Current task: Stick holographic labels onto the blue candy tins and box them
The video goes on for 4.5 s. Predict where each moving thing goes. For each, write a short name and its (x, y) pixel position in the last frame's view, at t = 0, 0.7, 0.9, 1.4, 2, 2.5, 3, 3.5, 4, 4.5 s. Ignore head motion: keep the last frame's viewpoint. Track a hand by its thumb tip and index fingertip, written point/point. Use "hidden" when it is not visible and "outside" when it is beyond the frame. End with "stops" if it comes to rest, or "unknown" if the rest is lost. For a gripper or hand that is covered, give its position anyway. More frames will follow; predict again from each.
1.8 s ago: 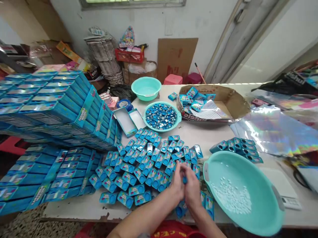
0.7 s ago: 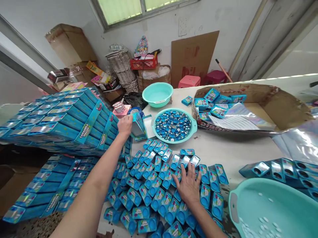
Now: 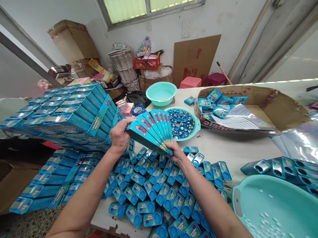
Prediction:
stack of nested blue display trays: (152, 130) (181, 117) stops
blue display tray with white inside: hidden (163, 171) (156, 166) (149, 163) (151, 168) stops
blue display tray with white inside: hidden hidden (190, 168) (190, 200) (185, 177) stops
blue display tray with white inside: hidden hidden hidden (203, 194) (213, 185) stops
bunch of blue candy tins: hidden hidden hidden hidden hidden (157, 228) (155, 222) (157, 227) (157, 225) (161, 198)
left hand: (132, 123)/(134, 119) (156, 140)/(165, 137) (144, 142)/(148, 137) (173, 162)/(183, 159) (161, 190)/(158, 172) outside/(154, 206) outside/(155, 207) outside/(155, 213) outside/(161, 208) (160, 226)/(141, 183)
right hand: (166, 141)/(163, 134) (173, 162)/(165, 154) (196, 162)/(190, 161) (197, 188)/(191, 182) (217, 190)/(224, 182) outside outside outside outside (169, 200)/(156, 193)

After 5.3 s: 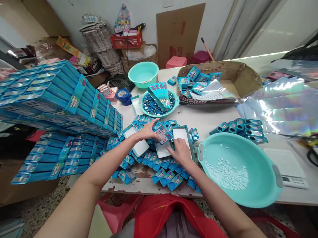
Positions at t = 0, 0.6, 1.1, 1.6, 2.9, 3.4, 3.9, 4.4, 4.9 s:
bunch of blue candy tins: (161, 132) (159, 127) (159, 124) stops
bunch of blue candy tins: hidden hidden (168, 177) (171, 181) (164, 142) (164, 145) (163, 141) stops
bunch of blue candy tins: hidden hidden hidden hidden hidden hidden (196, 177) (196, 178) (190, 185)
left hand: (160, 138)/(159, 118) (160, 131)/(148, 116) (153, 168)/(146, 156) (175, 192)/(167, 174) (161, 151)/(165, 134) (169, 149)/(166, 133) (177, 165)/(173, 153) (204, 196)/(188, 170) (193, 199)/(188, 180)
right hand: (170, 145)/(172, 140) (164, 141)/(169, 124) (176, 156)/(175, 150) (175, 197)/(171, 184) (174, 153)/(171, 143) (169, 155)/(171, 141) (211, 195)/(208, 193) (194, 185)/(195, 166) (191, 187)/(190, 167)

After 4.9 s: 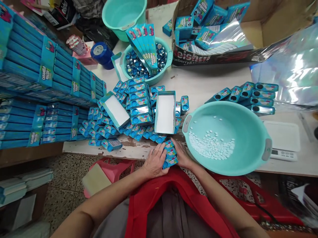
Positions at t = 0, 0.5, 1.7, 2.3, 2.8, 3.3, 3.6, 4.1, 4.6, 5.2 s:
blue display tray with white inside: (165, 112) (165, 112) (168, 117) (171, 120) (171, 120) (171, 120) (171, 120) (168, 115) (171, 114) (170, 111)
bunch of blue candy tins: (169, 154) (169, 157) (173, 95) stops
bunch of blue candy tins: hidden hidden (154, 136) (154, 135) (158, 138) (158, 150) (159, 147) (171, 120) (176, 116) (172, 113)
left hand: (169, 165)/(167, 149) (168, 168)/(170, 151) (173, 107)/(183, 86) (162, 144)/(150, 130) (166, 142)/(157, 128) (160, 161)/(161, 143) (157, 159)/(162, 140) (169, 135)/(178, 109) (173, 130)/(188, 109) (169, 128)/(186, 106)
right hand: (170, 155)/(172, 138) (169, 158)/(168, 142) (174, 131)/(171, 133) (167, 149)/(166, 144) (167, 137)/(167, 131) (162, 146)/(163, 137) (164, 148)/(165, 139) (176, 132)/(175, 130) (179, 133)/(178, 130) (175, 130)/(175, 128)

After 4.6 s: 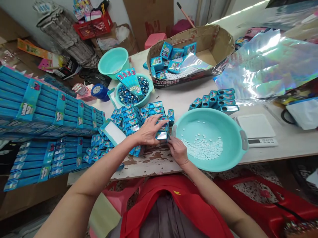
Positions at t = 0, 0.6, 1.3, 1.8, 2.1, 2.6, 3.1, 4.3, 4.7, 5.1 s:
blue display tray with white inside: (114, 134) (114, 134) (114, 134) (114, 134) (114, 134) (114, 134) (121, 155) (161, 165) (154, 167) (150, 168)
bunch of blue candy tins: hidden hidden hidden hidden hidden hidden hidden (135, 149) (126, 167) (142, 155)
left hand: (161, 141)/(168, 121) (159, 139)/(166, 120) (157, 138)/(164, 126) (164, 136)/(161, 118) (156, 116)/(150, 112) (132, 145)/(133, 135) (118, 177)/(123, 176) (144, 152)/(135, 141) (133, 173)/(126, 156) (144, 164)/(145, 148)
right hand: (169, 143)/(167, 140) (166, 141)/(166, 139) (165, 140)/(166, 140) (168, 137)/(168, 131) (163, 118)/(162, 112) (165, 123)/(172, 116) (127, 169)/(133, 154) (165, 164)/(168, 157) (161, 165)/(159, 160) (157, 166)/(155, 163)

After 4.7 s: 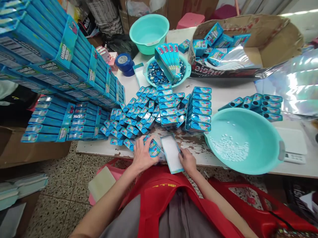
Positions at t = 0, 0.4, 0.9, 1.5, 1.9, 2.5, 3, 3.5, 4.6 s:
blue display tray with white inside: (172, 154) (167, 154) (167, 155) (164, 154) stops
bunch of blue candy tins: (152, 147) (165, 140) (162, 142) stops
bunch of blue candy tins: hidden hidden hidden (124, 146) (123, 145) (122, 146) (111, 142) (112, 142) (128, 150)
left hand: (159, 155)/(153, 137) (166, 149)/(170, 133) (148, 146)/(148, 137) (115, 149)/(115, 140) (117, 140)/(113, 141) (127, 149)/(116, 142) (114, 144)/(105, 141) (118, 141)/(104, 139) (128, 159)/(125, 141)
right hand: (180, 154)/(178, 149) (175, 154)/(172, 150) (168, 148)/(169, 141) (135, 154)/(134, 145) (135, 153)/(133, 145) (135, 150)/(131, 145) (114, 142)/(119, 137) (113, 156)/(114, 145) (130, 156)/(129, 144)

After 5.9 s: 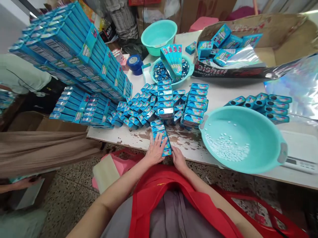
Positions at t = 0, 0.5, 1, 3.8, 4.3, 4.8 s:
blue display tray with white inside: (161, 144) (160, 143) (163, 141) (165, 142) (179, 146) (179, 146)
bunch of blue candy tins: (158, 129) (157, 130) (158, 130) (161, 130) (176, 133) (177, 133)
bunch of blue candy tins: (164, 146) (162, 148) (166, 146) (169, 146) (183, 152) (184, 152)
left hand: (165, 155)/(166, 137) (158, 139)/(152, 129) (150, 134)/(152, 133) (157, 136)/(157, 133) (155, 136)/(151, 128) (136, 122)/(125, 117)
right hand: (172, 151)/(169, 145) (168, 142)/(166, 136) (166, 137)/(169, 129) (168, 137)/(168, 133) (180, 146)/(186, 139) (145, 132)/(146, 124)

